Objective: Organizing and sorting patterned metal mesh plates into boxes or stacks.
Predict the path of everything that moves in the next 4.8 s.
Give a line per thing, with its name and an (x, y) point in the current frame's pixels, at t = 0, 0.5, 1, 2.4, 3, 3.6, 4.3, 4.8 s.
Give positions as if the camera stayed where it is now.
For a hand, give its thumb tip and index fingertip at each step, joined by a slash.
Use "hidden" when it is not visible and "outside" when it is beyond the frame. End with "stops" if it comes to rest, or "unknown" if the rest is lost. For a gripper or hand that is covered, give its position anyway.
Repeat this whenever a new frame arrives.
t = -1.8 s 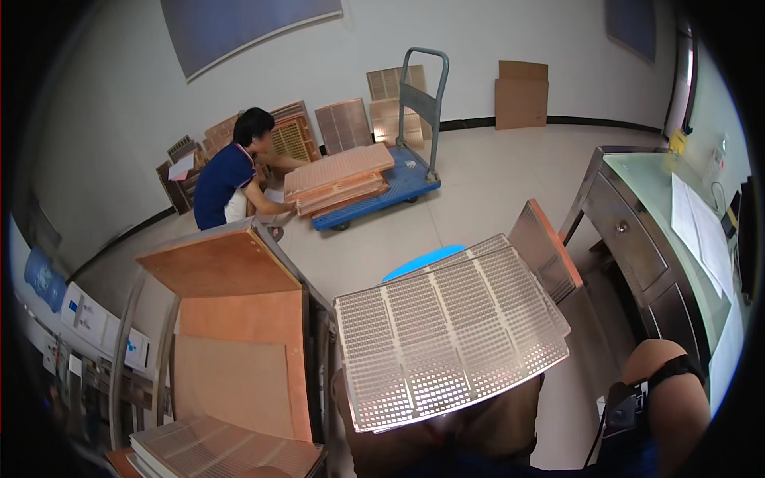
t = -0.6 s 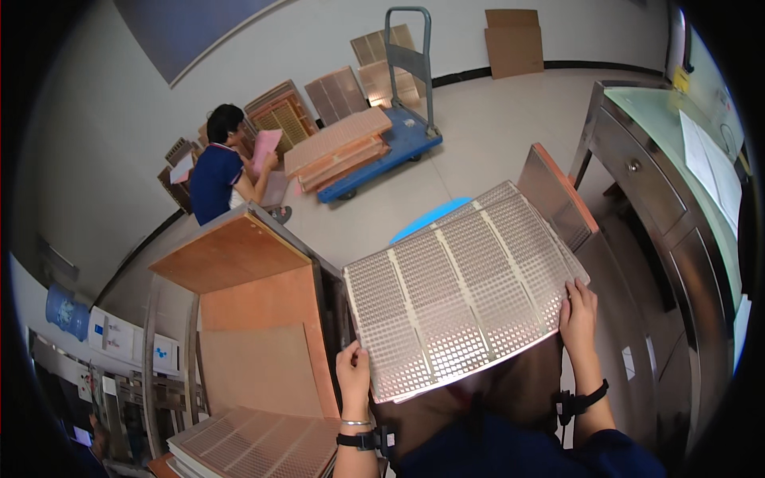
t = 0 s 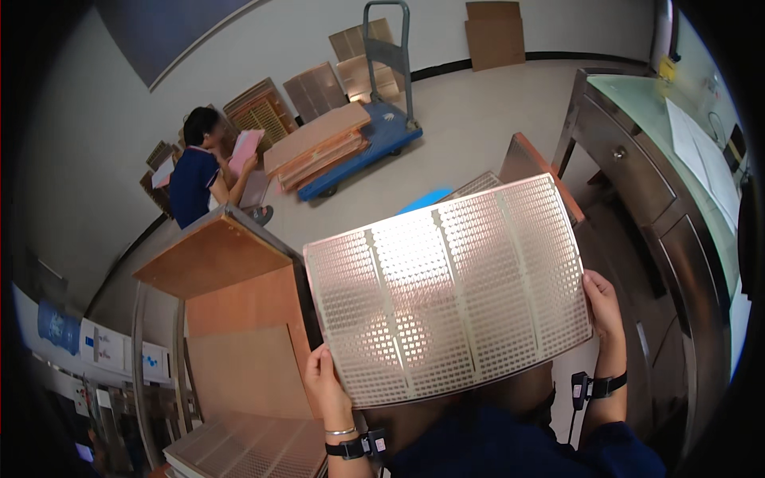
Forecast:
patterned copper mesh plate: (454, 290) (454, 314) (444, 322) (458, 234) (443, 294) (485, 309) (428, 264) (400, 269)
left hand: (323, 351)/(330, 345) (296, 356)/(292, 349) (299, 341)/(307, 314) (378, 339)/(380, 324) (314, 356)/(321, 351) (326, 366)/(325, 337) (372, 370)/(369, 344) (364, 370)/(359, 348)
right hand: (586, 276)/(576, 271) (611, 249)/(607, 242) (579, 269)/(559, 267) (554, 283)/(541, 265) (595, 270)/(585, 259) (618, 246)/(596, 223) (568, 275)/(554, 240) (551, 295)/(535, 254)

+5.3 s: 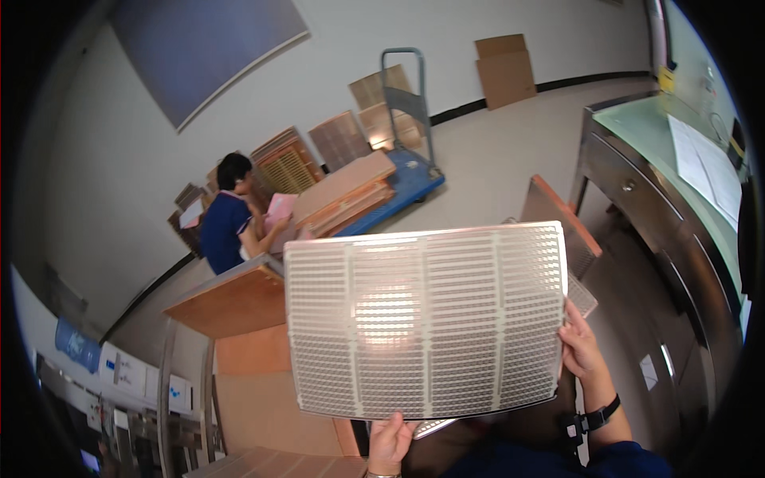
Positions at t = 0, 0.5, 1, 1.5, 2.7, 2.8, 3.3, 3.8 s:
patterned copper mesh plate: (426, 325) (406, 336) (264, 401) outside outside stops
patterned copper mesh plate: (580, 296) (580, 296) (580, 296) (580, 296) (464, 317) (468, 320) (455, 330) (476, 352)
left hand: (399, 414)/(396, 396) (389, 412)/(384, 390) (374, 441)/(379, 427) (411, 430)/(425, 418) (372, 395)/(366, 377) (367, 398)/(360, 381) (331, 405)/(331, 397) (330, 397)/(330, 381)
right hand: (561, 330)/(559, 296) (564, 324)/(552, 304) (360, 397)/(373, 401) (360, 474)/(338, 465) (583, 271)/(582, 256) (588, 267)/(582, 259) (609, 264)/(602, 256) (603, 281)/(580, 274)

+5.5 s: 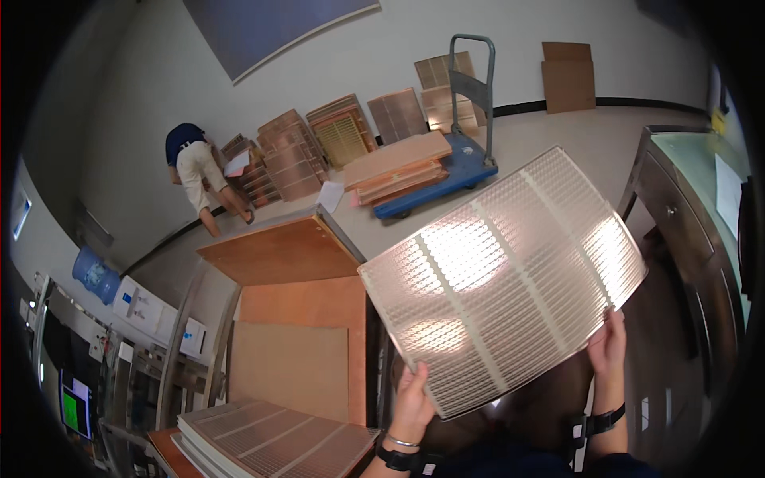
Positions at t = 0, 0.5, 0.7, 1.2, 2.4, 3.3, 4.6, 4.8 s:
patterned copper mesh plate: (514, 284) (511, 314) (510, 320) (515, 324) (508, 325) (502, 309) (490, 306) (492, 306)
left hand: (423, 364)/(427, 348) (373, 365)/(380, 362) (370, 367)/(376, 362) (371, 372)/(375, 365) (425, 405)/(435, 380) (427, 402)/(437, 377) (395, 400)/(397, 374) (394, 399)/(394, 371)
right hand: (608, 314)/(598, 299) (638, 320)/(623, 312) (625, 323)/(614, 314) (619, 318)/(601, 311) (638, 313)/(622, 297) (626, 323)/(624, 301) (626, 323)/(615, 290) (628, 323)/(617, 289)

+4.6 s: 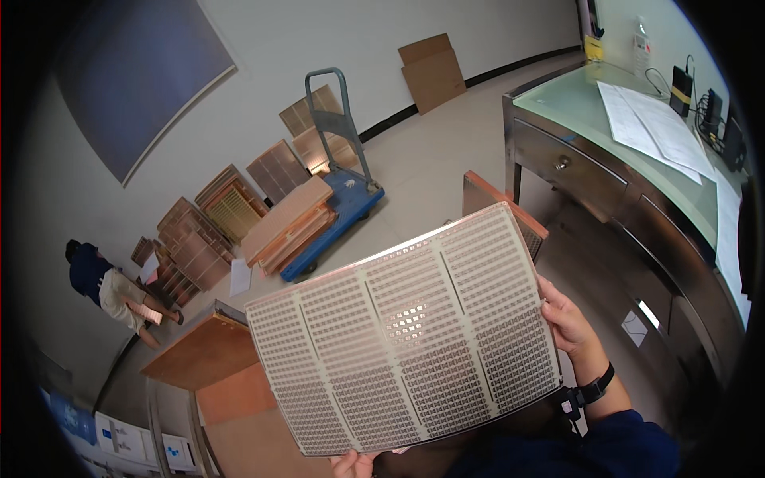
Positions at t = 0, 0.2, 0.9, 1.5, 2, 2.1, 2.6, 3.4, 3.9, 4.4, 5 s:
patterned copper mesh plate: (392, 347) (395, 345) (378, 360) (370, 417) (243, 429) (248, 449) outside outside stops
patterned copper mesh plate: (414, 345) (414, 345) (414, 345) (414, 345) (414, 345) (414, 345) (414, 345) (414, 345) (415, 345) (410, 359) (373, 336)
left hand: (356, 453)/(349, 429) (355, 452)/(344, 427) (295, 440)/(287, 434) (279, 434)/(276, 419) (361, 436)/(360, 424) (366, 434)/(365, 425) (400, 434)/(400, 432) (362, 432)/(358, 422) (362, 415)/(352, 399) (309, 427)/(309, 405) (379, 418)/(373, 400)
right hand: (547, 306)/(526, 273) (548, 306)/(527, 272) (564, 268)/(555, 252) (523, 293)/(502, 302) (333, 422)/(330, 417) (317, 433)/(316, 430) outside (411, 341)/(402, 334) (516, 275)/(514, 257) (534, 281)/(521, 275) (528, 309)/(500, 307)

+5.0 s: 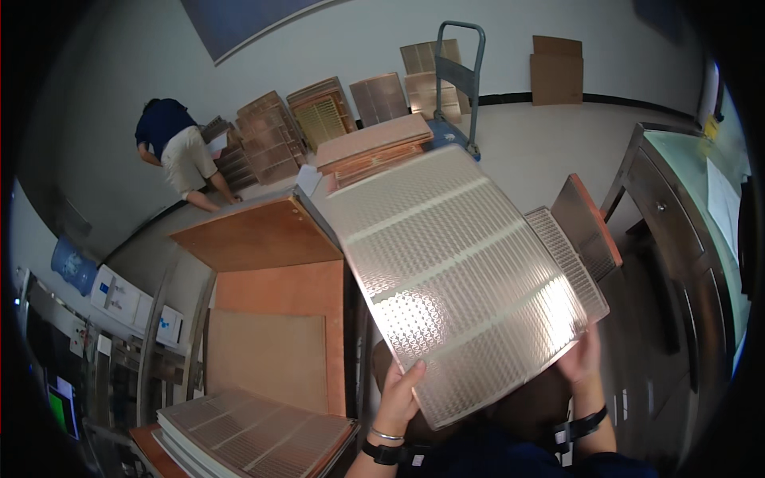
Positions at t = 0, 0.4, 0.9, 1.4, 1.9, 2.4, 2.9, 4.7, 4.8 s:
patterned copper mesh plate: (457, 277) (493, 282) (492, 276) (494, 318) (496, 312) (511, 360) (474, 333) (473, 236) (484, 236)
left hand: (421, 362)/(420, 342) (378, 352)/(404, 339) (389, 357)/(395, 344) (348, 358)/(354, 351) (337, 356)/(343, 347) (324, 333)/(348, 316) (353, 352)/(372, 334) (386, 357)/(408, 332) (412, 355)/(420, 335)
right hand: (588, 315)/(564, 304) (580, 330)/(566, 312) (600, 306)/(587, 292) (610, 310)/(597, 303) (604, 313)/(591, 304) (620, 301)/(617, 300) (595, 313)/(579, 307) (533, 338)/(518, 317) (528, 347)/(513, 330)

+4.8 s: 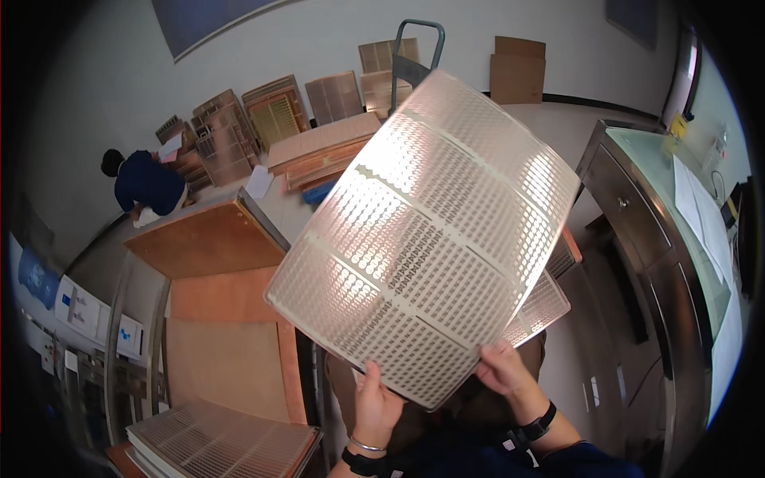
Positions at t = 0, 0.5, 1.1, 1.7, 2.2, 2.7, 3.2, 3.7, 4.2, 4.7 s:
patterned copper mesh plate: (433, 237) (433, 308) (431, 325) (451, 314) (454, 330) (437, 295) (397, 299) (350, 308) (328, 281) (226, 449)
left hand: (365, 361)/(373, 340) (299, 363)/(308, 363) (293, 367)/(301, 364) (251, 367)/(256, 360) (313, 368)/(317, 346) (383, 394)/(382, 362) (329, 386)/(314, 354) (278, 375)/(266, 354) (357, 415)/(361, 413) (398, 429)/(416, 423)
right hand: (485, 349)/(469, 331) (598, 304)/(576, 292) (563, 306)/(548, 294) (582, 297)/(579, 286) (590, 297)/(567, 290) (579, 313)/(568, 289) (546, 341)/(532, 312) (492, 315)/(474, 304) (476, 315)/(466, 292) (301, 417)/(309, 420)

